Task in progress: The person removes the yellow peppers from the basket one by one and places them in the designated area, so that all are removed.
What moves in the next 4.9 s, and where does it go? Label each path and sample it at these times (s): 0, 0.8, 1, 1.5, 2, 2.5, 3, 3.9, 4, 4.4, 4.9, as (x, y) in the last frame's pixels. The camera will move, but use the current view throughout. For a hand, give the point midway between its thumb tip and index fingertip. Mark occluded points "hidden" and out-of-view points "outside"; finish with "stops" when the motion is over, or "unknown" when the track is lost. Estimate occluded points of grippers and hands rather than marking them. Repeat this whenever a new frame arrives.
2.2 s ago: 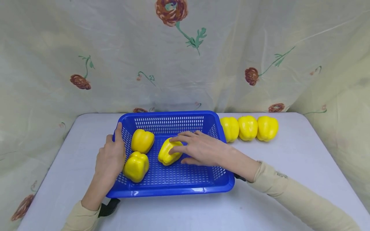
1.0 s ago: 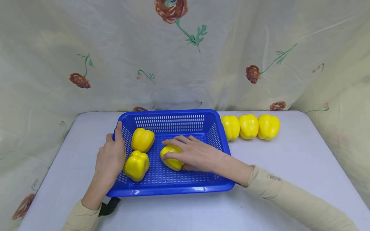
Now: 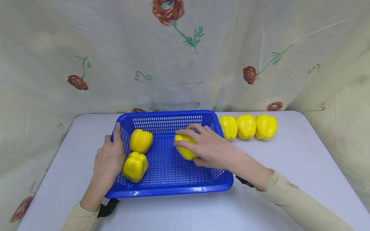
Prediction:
yellow bell pepper: (187, 146) (222, 131) (229, 133) (236, 142) (234, 153) (233, 152) (233, 152) (230, 150) stops
right hand: (188, 150) (222, 137) (228, 137) (237, 143) (232, 152) (231, 153) (231, 153) (226, 143) (224, 141) (211, 135) (180, 140)

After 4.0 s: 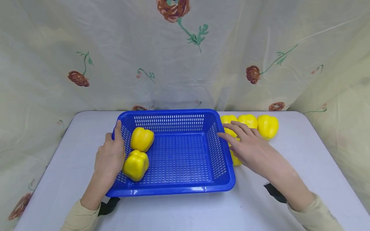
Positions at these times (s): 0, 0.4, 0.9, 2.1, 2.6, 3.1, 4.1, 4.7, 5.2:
yellow bell pepper: (136, 166) (136, 166) (136, 166) (140, 167) (146, 173) (148, 174) (155, 168) (175, 153) (207, 139)
right hand: (226, 140) (214, 134) (182, 139) (150, 161) (153, 171) (153, 174) (159, 169) (177, 152) (208, 140)

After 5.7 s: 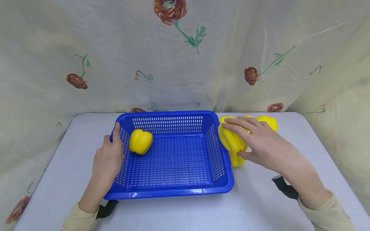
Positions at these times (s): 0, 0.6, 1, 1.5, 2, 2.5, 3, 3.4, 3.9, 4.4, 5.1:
yellow bell pepper: (233, 137) (257, 144) (256, 153) stops
right hand: (233, 138) (254, 145) (253, 152) (250, 155) (249, 155) (247, 154) (239, 143) (217, 137) (184, 142) (167, 141) (143, 145)

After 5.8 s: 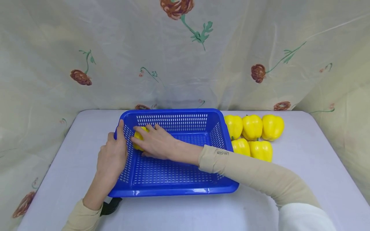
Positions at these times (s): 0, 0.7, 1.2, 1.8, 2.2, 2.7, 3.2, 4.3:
yellow bell pepper: (143, 139) (147, 139) (155, 140) (182, 133) (203, 132) (245, 127) (277, 138) (282, 152)
right hand: (144, 145) (147, 144) (155, 147) (181, 138) (202, 136) (244, 131) (275, 141) (275, 153)

